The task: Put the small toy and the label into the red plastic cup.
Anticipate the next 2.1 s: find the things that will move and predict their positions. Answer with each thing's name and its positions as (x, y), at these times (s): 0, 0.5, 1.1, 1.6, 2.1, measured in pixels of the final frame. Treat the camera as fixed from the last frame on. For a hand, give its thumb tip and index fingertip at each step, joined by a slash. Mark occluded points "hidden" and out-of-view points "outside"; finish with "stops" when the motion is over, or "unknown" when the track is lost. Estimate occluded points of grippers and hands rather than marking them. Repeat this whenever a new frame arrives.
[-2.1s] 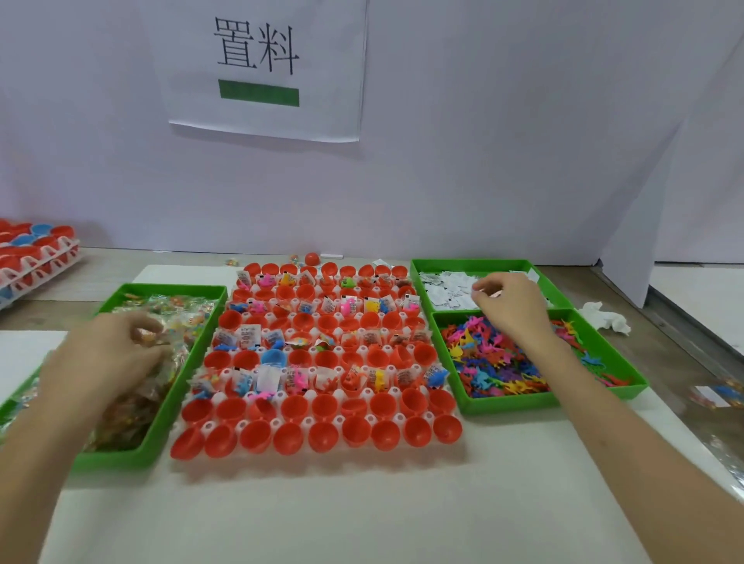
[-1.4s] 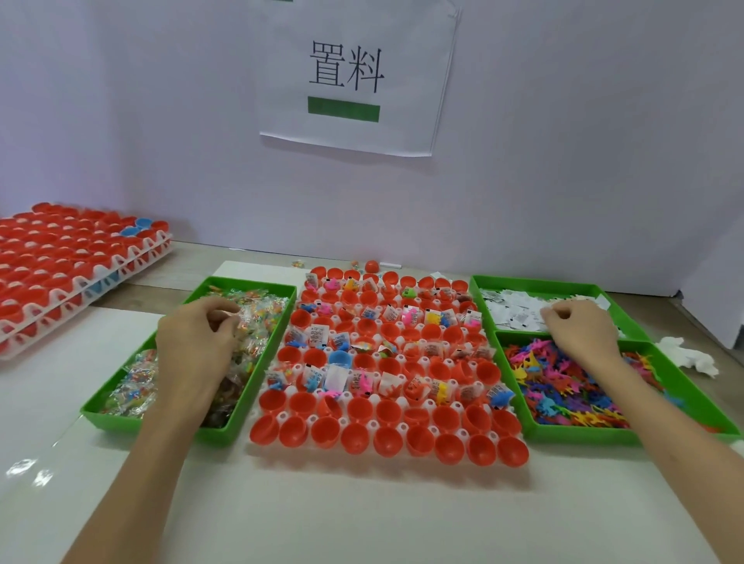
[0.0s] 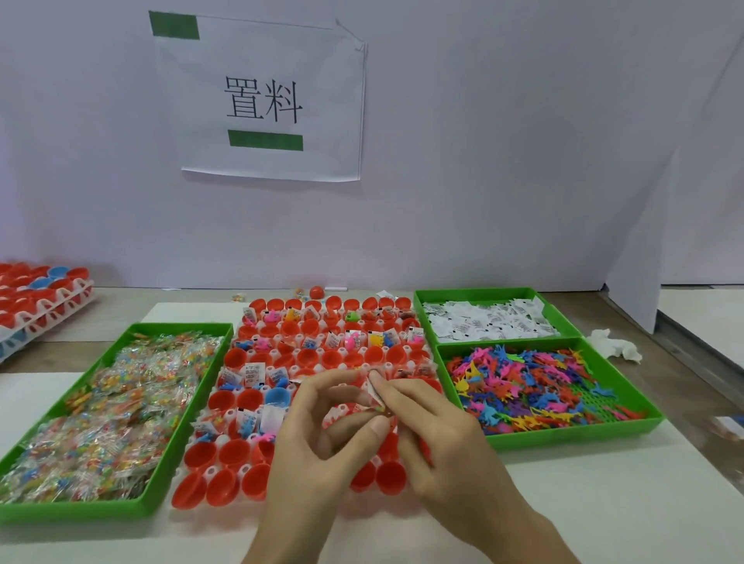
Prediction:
light blue toy dinosaur: hidden hidden hidden (473, 371) (372, 431)
small white printed label: (374, 393) (341, 397) (350, 410) (359, 411) (369, 410)
clear candy packet: (370, 406) (311, 408) (317, 413) (323, 416) (336, 415)
left hand: (389, 430)/(365, 379) (332, 399)/(334, 383) (344, 413)/(340, 409) (353, 414)/(346, 402) (363, 418)/(363, 407)
right hand: (398, 418)/(369, 365) (379, 442)/(351, 366) (484, 406)/(474, 394) (475, 371)/(461, 346) (377, 428)/(383, 412)

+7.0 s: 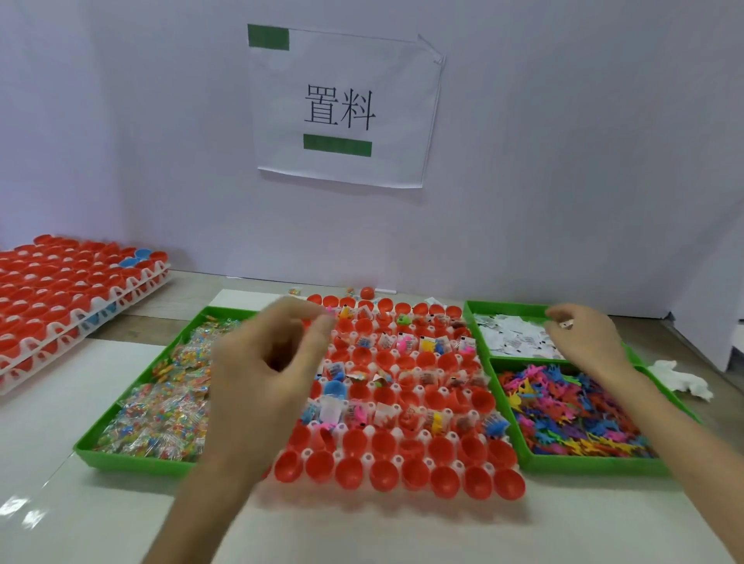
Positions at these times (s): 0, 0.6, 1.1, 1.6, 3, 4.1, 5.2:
small white printed label: hidden hidden hidden (581, 332) (459, 440) (462, 436) (449, 419)
dark blue toy dinosaur: hidden hidden hidden hidden hidden (526, 399) (446, 430)

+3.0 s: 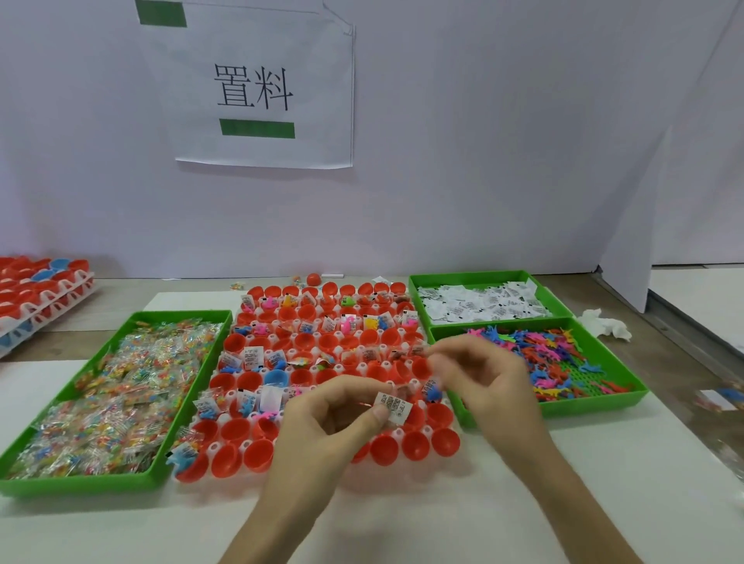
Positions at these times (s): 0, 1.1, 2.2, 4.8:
small white printed label: (393, 408) (396, 405) (381, 392) hidden
dark blue toy dinosaur: hidden (456, 362) (379, 403) hidden
left hand: (392, 408)/(398, 386) (391, 408)/(409, 384) (387, 398)/(383, 374) (282, 341)/(302, 342)
right hand: (425, 362)/(425, 355) (461, 361)/(454, 336) (385, 393)/(377, 379) (363, 287)/(355, 286)

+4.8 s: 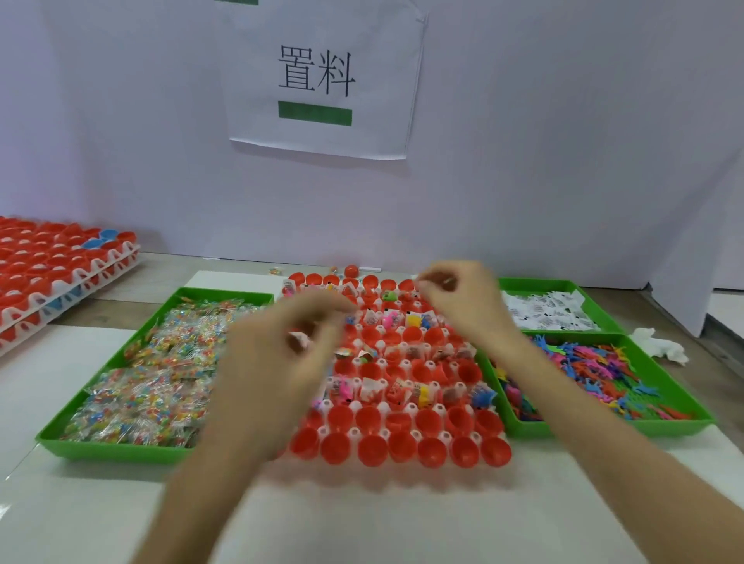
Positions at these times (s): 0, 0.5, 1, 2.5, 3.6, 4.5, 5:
small white printed label: hidden hidden (536, 299) (454, 389) (457, 411) (437, 402) (434, 391)
clear candy packet: hidden hidden hidden (455, 397) (452, 424) (454, 421) (452, 416)
left hand: (351, 330)/(374, 333) (232, 350)/(240, 340) (208, 323)/(218, 321) (464, 411)/(463, 380) (444, 409)/(473, 405) (446, 401)/(469, 385) (451, 391)/(468, 376)
right hand: (416, 282)/(408, 281) (527, 322)/(517, 322) (550, 294)/(542, 293) (465, 388)/(463, 383) (525, 402)/(534, 407) (462, 403)/(465, 382) (458, 403)/(464, 383)

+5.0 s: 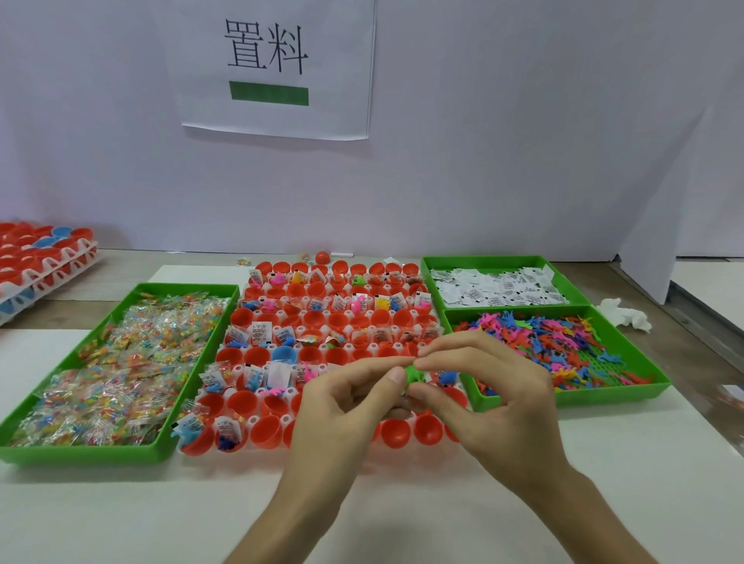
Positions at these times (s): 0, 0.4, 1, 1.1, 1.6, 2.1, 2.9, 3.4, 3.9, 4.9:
small white printed label: (396, 371) (393, 363) (405, 365) (406, 365) (399, 370) (295, 403) (276, 420) (265, 429) stops
green toy dinosaur: (414, 373) (405, 370) (406, 378) (407, 378) (408, 375) (303, 404) (264, 423) (267, 440) stops
left hand: (402, 370)/(420, 354) (399, 369)/(404, 341) (400, 376)/(407, 360) (399, 380)/(405, 364) (399, 387)/(404, 369) (214, 288)/(226, 286) (186, 342)/(177, 329) (190, 343)/(184, 332) (170, 330)/(163, 299) (287, 335)/(291, 326)
right hand: (412, 382)/(418, 361) (414, 369)/(411, 342) (418, 361)/(407, 351) (417, 362)/(408, 354) (405, 377)/(407, 366) (304, 398)/(308, 398) (253, 424)/(253, 415) (409, 281)/(405, 282) (470, 301)/(468, 303) (489, 271)/(486, 270)

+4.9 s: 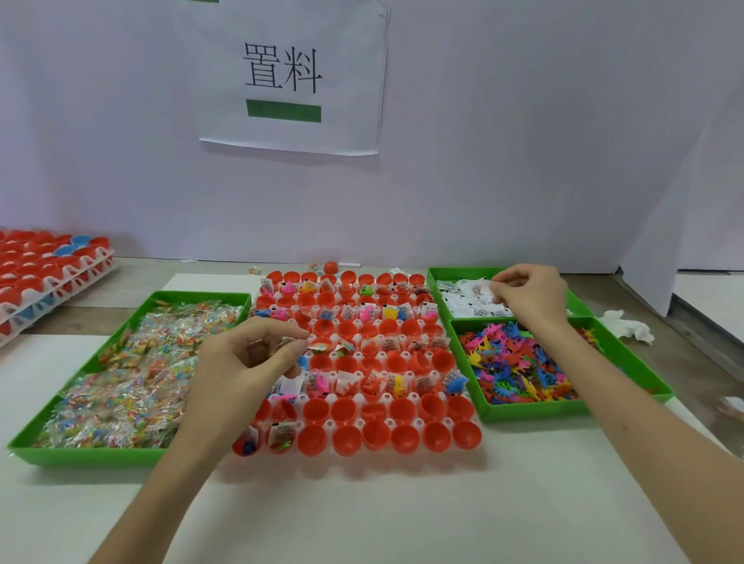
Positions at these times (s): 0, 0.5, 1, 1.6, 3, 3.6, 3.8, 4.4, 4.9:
clear candy packet: (274, 345) (271, 344) (270, 341) (276, 344) (377, 371) (401, 392) (404, 394) stops
small white printed label: hidden (480, 300) (481, 299) (495, 291) hidden (403, 369) (405, 371) (406, 373) (409, 376)
left hand: (301, 343)/(306, 334) (298, 341)/(303, 333) (295, 338)/(301, 330) (303, 341)/(308, 333) (393, 370)/(394, 339) (397, 385)/(405, 366) (396, 385)/(410, 370) (397, 384)/(412, 363) (400, 384)/(417, 365)
right hand: (494, 283)/(492, 282) (494, 298)/(471, 284) (475, 293)/(470, 293) (488, 291)/(490, 266) (420, 379)/(391, 361) (508, 340)/(503, 338) (517, 391)/(516, 377) (524, 349)/(520, 337) (514, 359)/(508, 347)

